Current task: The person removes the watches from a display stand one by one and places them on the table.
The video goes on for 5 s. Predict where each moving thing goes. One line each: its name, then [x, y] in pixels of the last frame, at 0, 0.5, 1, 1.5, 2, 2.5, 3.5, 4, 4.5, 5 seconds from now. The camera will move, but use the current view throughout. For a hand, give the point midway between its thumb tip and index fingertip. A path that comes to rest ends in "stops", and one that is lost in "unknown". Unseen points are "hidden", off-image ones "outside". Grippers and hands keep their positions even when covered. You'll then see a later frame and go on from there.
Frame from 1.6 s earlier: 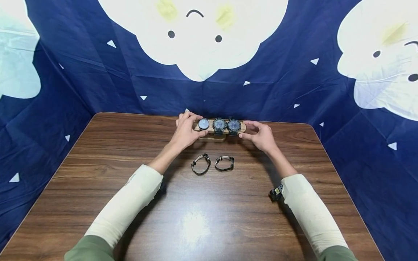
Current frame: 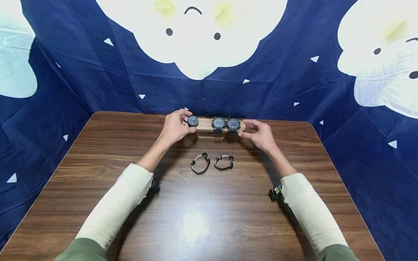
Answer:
slim black analog watch: [193, 121] [190, 121] [186, 120] [182, 119] [178, 119] [174, 118] [175, 122] [174, 126] [175, 130] [176, 136]
left hand: [188, 122] [184, 122] [181, 121] [177, 120] [173, 119] [169, 118] [171, 124] [170, 127] [172, 133] [173, 139]

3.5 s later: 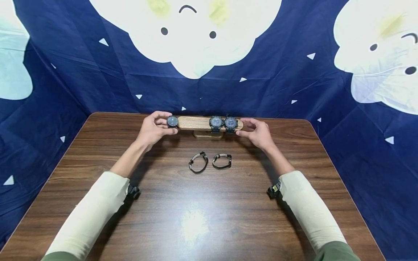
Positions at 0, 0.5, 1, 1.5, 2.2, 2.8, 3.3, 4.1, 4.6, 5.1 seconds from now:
slim black analog watch: [172, 122] [172, 125] [173, 130] [173, 135] [176, 140] [178, 146] [178, 150] [179, 153] stops
left hand: [168, 124] [168, 127] [170, 133] [170, 139] [173, 142] [176, 149] [176, 154] [177, 156] [177, 158] [178, 154]

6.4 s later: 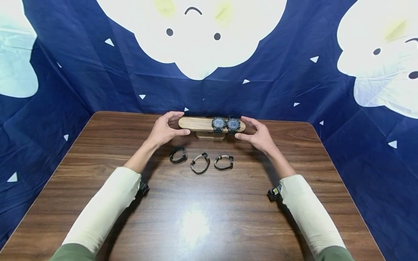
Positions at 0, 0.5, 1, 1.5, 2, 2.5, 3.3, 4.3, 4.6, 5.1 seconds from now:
chunky black sports watch: [233, 125] [233, 125] [233, 124] [234, 125] [240, 125] [247, 127] [248, 134] [232, 144] [225, 146] [213, 151]
right hand: [234, 126] [230, 125] [228, 125] [229, 125] [235, 126] [243, 127] [242, 135] [227, 145] [220, 147] [208, 152]

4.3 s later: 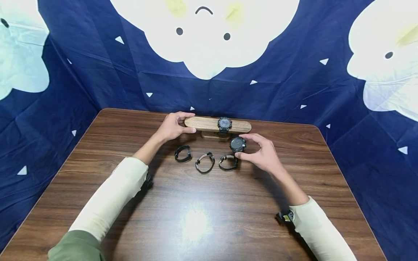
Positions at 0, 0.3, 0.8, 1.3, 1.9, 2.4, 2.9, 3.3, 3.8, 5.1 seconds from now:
chunky black sports watch: [238, 144] [231, 146] [219, 151] [206, 161] [193, 171] [189, 176] stops
right hand: [233, 145] [226, 147] [214, 152] [200, 162] [184, 172] [178, 177] [177, 178] [180, 174] [195, 155] [220, 123]

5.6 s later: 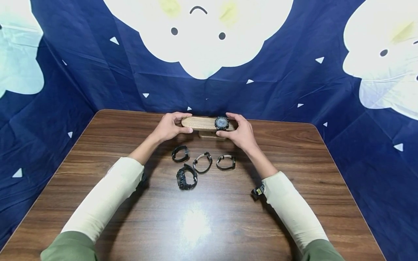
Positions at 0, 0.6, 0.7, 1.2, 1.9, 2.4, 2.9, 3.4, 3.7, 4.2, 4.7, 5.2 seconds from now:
chunky black sports watch: [221, 123] [222, 124] [221, 124] [222, 123] [222, 124] [223, 123] [225, 123] [231, 124] [234, 124] [240, 125] [248, 124] [253, 127]
right hand: [217, 123] [216, 123] [216, 124] [215, 124] [215, 124] [216, 124] [219, 124] [224, 124] [228, 124] [233, 124] [242, 124] [247, 127]

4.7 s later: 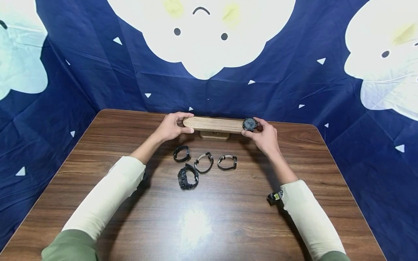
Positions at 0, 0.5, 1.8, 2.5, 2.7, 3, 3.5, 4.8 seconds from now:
chunky black sports watch: [250, 125] [255, 127] [254, 136] [250, 142] [250, 143] [248, 142] [244, 145] [226, 161]
right hand: [244, 124] [248, 128] [248, 137] [243, 143] [242, 144] [240, 144] [238, 146] [217, 163]

